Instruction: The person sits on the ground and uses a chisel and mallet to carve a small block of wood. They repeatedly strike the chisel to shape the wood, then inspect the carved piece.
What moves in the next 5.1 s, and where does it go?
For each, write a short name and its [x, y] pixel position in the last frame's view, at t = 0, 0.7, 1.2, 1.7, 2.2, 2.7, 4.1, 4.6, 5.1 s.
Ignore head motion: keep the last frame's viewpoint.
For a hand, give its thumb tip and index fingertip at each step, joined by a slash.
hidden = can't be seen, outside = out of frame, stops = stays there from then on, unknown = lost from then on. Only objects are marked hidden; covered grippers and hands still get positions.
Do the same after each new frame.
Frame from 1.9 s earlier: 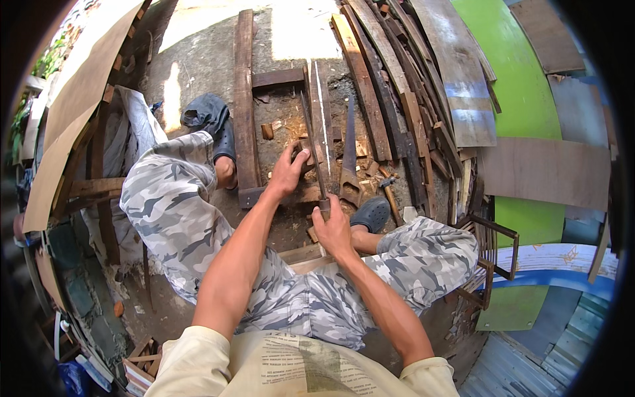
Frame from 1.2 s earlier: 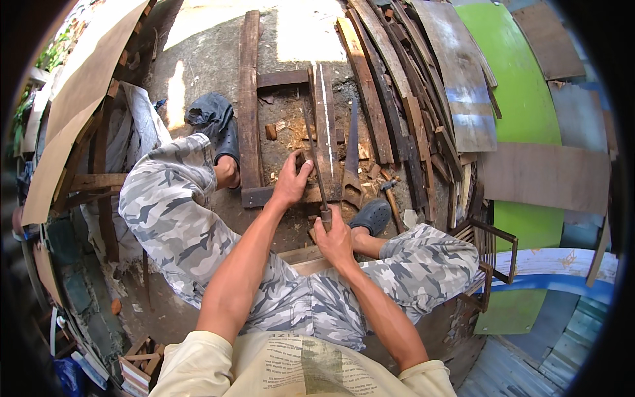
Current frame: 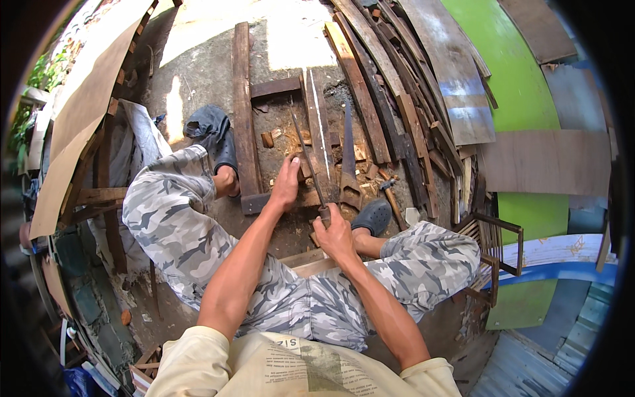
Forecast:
long machete blade with wooden handle: [312, 169] [320, 177] [315, 187] [317, 172] [303, 169] [301, 168] [292, 162] [302, 173] [306, 173]
claw hammer with wooden handle: [393, 200] [393, 200] [393, 200] [393, 200] [393, 200] [386, 200] [316, 160] [318, 169] [326, 172]
left hand: [296, 157]/[289, 151] [384, 133]/[398, 93] [356, 144]/[370, 119] [306, 137]/[270, 137] [318, 195]/[316, 208] [315, 202]/[316, 213] [288, 192]/[283, 210] [300, 214]/[279, 214] [292, 221]/[279, 218]
right hand: [318, 219]/[325, 207] [322, 220]/[328, 209] [316, 223]/[324, 210] [319, 216]/[326, 207] [321, 227]/[324, 209] [386, 208]/[394, 203] [293, 178]/[305, 148] [289, 177]/[317, 156] [299, 177]/[325, 163]

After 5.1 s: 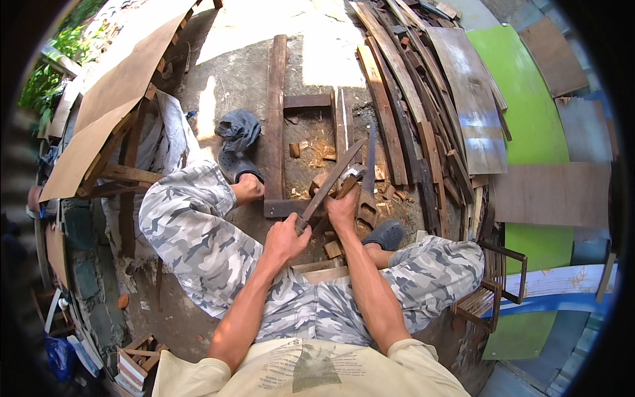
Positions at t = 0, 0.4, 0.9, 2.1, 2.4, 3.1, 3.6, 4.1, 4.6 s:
long machete blade with wooden handle: [326, 186] [311, 164] [322, 173] [321, 173] [321, 173] [324, 175] [324, 176] [325, 176] [329, 181]
left hand: [308, 230]/[296, 225] [299, 205]/[287, 206] [309, 207]/[298, 205] stops

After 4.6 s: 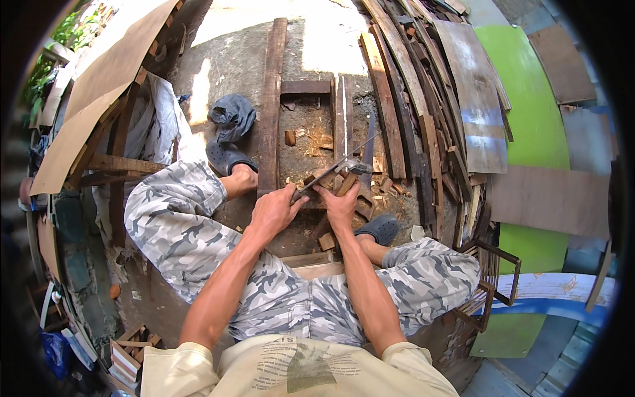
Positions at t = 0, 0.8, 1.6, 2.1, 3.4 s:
long machete blade with wooden handle: [327, 173] [333, 172] [333, 177] [331, 175] [344, 180]
claw hammer with wooden handle: [347, 185] [389, 195] [361, 195] [354, 202] [367, 197]
left hand: [306, 200]/[290, 196] [312, 200]/[297, 198] [311, 203]/[296, 198] [312, 202]/[297, 198] [320, 212]/[308, 209]
right hand: [318, 185]/[343, 175] [383, 197]/[385, 193] [355, 200]/[364, 186] [351, 211]/[358, 202] [364, 204]/[368, 202]

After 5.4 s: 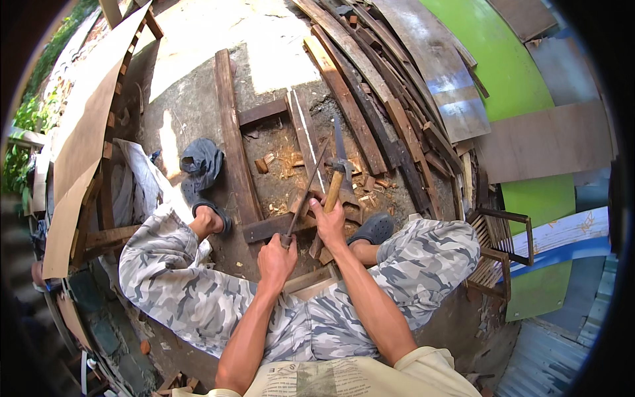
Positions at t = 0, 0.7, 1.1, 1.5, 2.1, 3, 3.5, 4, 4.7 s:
claw hammer with wooden handle: [333, 191] [339, 188] [342, 187] [358, 191] [348, 210] [357, 217] [358, 231] [327, 215] [370, 219]
left hand: [294, 238]/[283, 246] [297, 237]/[285, 243] [298, 238]/[287, 243] [298, 239]/[287, 242] [294, 238]/[283, 241] [294, 238]/[285, 241] [301, 239]/[292, 241] [303, 238]/[295, 240] [298, 238]/[289, 240]
right hand: [312, 200]/[320, 198] [317, 196]/[323, 192] [320, 196]/[327, 198] [337, 199]/[343, 201] [336, 227]/[338, 227] [344, 233]/[338, 235] [352, 242]/[340, 239] [329, 226]/[343, 237] [370, 232]/[353, 242]

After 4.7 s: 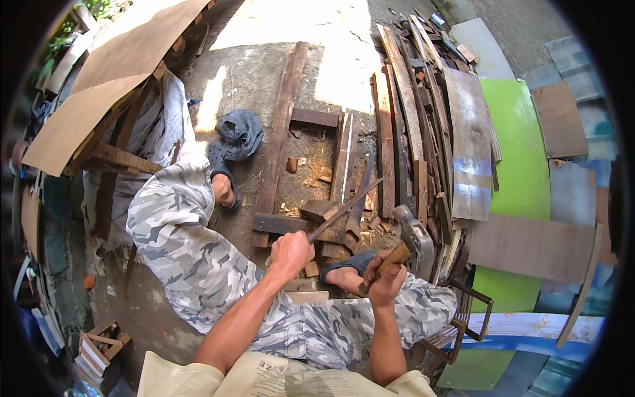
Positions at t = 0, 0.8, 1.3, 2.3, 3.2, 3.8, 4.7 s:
claw hammer with wooden handle: [398, 255] [384, 236] [394, 249] [373, 253] [358, 233] [418, 260] [385, 252]
left hand: [310, 247]/[300, 245] [302, 242]/[293, 239] [301, 240]/[291, 238] [301, 239]/[291, 237] [301, 237]/[294, 235] [304, 239]/[294, 237] [306, 240]/[297, 239]
right hand: [399, 265]/[373, 268] [383, 253]/[364, 261] [396, 267]/[368, 261] [357, 258]/[365, 252] [355, 245]/[361, 247] [396, 265]/[386, 260] [367, 257]/[367, 255]

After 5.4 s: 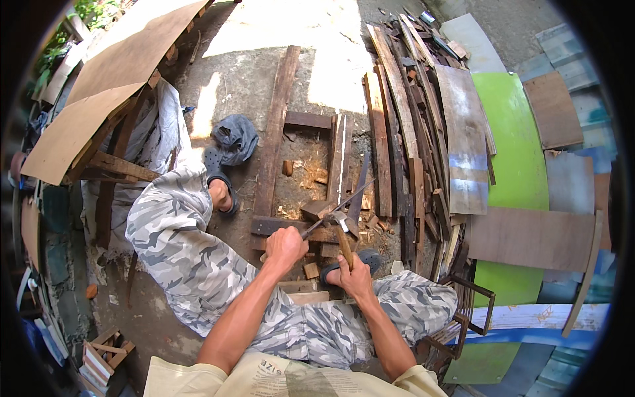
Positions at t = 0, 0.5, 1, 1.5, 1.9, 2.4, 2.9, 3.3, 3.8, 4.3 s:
long machete blade with wooden handle: [329, 214] [332, 211] [332, 211] [334, 213] [333, 212] [329, 212] [323, 215] [323, 216] [315, 219] [315, 221]
claw hammer with wooden handle: [345, 245] [343, 249] [334, 254] [331, 255] [369, 229] [370, 230] [379, 223] [366, 227] [361, 221] [353, 218]
left hand: [304, 240]/[295, 241] [304, 239]/[295, 240] [306, 240]/[295, 240] [308, 240]/[296, 240] [309, 240]/[298, 239] [305, 235]/[295, 235] [298, 240]/[288, 237] [303, 236]/[285, 236] [293, 244]/[280, 241] [291, 245]/[283, 243]
right hand: [340, 255]/[346, 261] [342, 260]/[348, 267] [330, 264]/[337, 272] [329, 268]/[337, 272] [366, 238]/[368, 242] [364, 237]/[367, 243] [372, 231]/[368, 238] [362, 235]/[361, 243] [339, 229]/[344, 240] [328, 222]/[334, 228]

